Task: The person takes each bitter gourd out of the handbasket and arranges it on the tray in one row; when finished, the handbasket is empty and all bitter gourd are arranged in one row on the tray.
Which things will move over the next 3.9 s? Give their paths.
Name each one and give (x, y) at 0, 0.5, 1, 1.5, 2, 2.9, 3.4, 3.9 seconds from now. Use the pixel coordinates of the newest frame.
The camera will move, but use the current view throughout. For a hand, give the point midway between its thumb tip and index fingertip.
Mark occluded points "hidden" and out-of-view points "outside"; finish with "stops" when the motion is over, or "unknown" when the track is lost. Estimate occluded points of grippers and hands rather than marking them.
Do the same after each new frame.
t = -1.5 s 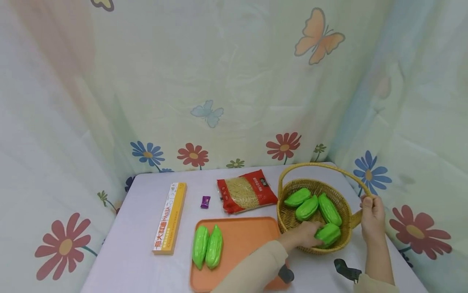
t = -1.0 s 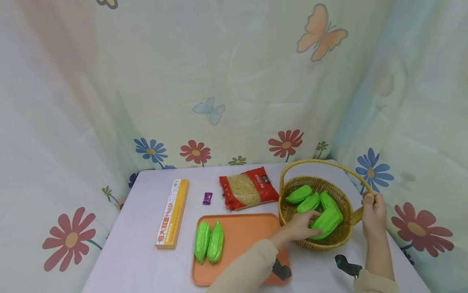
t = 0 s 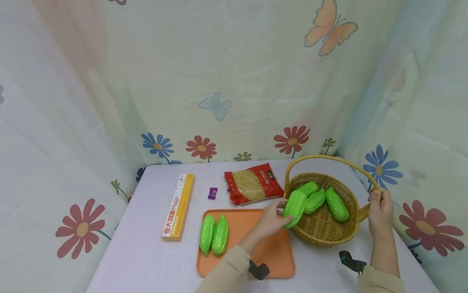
green bitter gourd: (295, 208) (268, 214) (254, 223) (242, 226) (240, 231) stops
left hand: (302, 209) (277, 213) (261, 223) (251, 228) (248, 232) (248, 235) (249, 234) (254, 229)

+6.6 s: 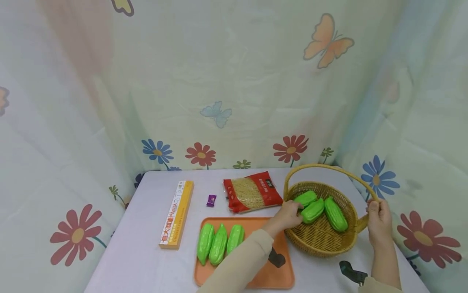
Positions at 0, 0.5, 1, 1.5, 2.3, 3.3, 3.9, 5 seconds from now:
left hand: (313, 213) (319, 218) (322, 221) (323, 226) (323, 229) (298, 216) stops
right hand: (380, 201) (381, 201) (380, 201) (381, 201) (381, 201) (379, 200) (379, 200) (346, 215)

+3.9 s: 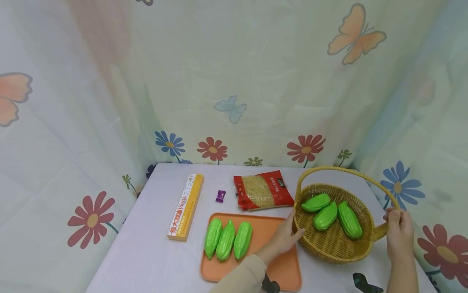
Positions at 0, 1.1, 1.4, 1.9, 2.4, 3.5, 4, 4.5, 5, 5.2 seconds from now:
green bitter gourd: (316, 203) (316, 203) (316, 203) (316, 203) (316, 203) (314, 204) (313, 210) (312, 218) stops
green bitter gourd: (325, 216) (325, 216) (325, 216) (325, 216) (326, 216) (326, 219) (324, 225) (325, 233) stops
right hand: (400, 209) (362, 222) (346, 215) (343, 211) (339, 206) (328, 200) (325, 203) (324, 212) (324, 210) (326, 208)

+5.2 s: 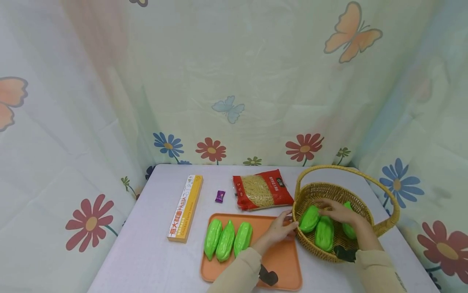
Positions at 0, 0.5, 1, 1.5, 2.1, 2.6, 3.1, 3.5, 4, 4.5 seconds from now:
green bitter gourd: (350, 222) (350, 222) (350, 225) (348, 228) (341, 235) (338, 239) stops
right hand: (325, 207) (336, 199) (343, 203) (345, 206) (342, 213) (344, 218) (347, 212) (351, 205) (372, 191) (399, 176)

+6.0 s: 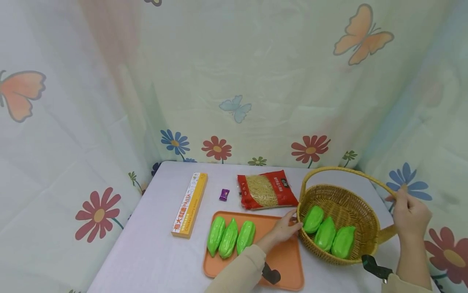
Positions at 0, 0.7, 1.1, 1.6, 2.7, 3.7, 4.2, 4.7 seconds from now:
left hand: (310, 216) (310, 216) (309, 215) (309, 212) (329, 220) (335, 219) (331, 217) (330, 218)

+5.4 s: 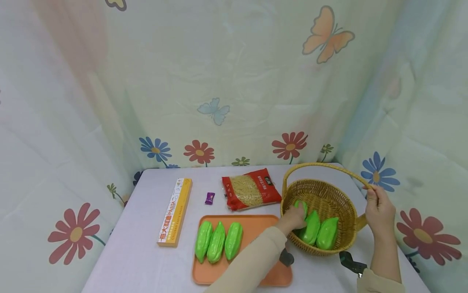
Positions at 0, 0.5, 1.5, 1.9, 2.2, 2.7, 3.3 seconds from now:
green bitter gourd: (300, 212) (304, 207) (295, 206) (290, 209) (281, 213) (267, 222) (263, 228)
left hand: (314, 213) (315, 207) (303, 201) (297, 204) (289, 208) (276, 219) (275, 227)

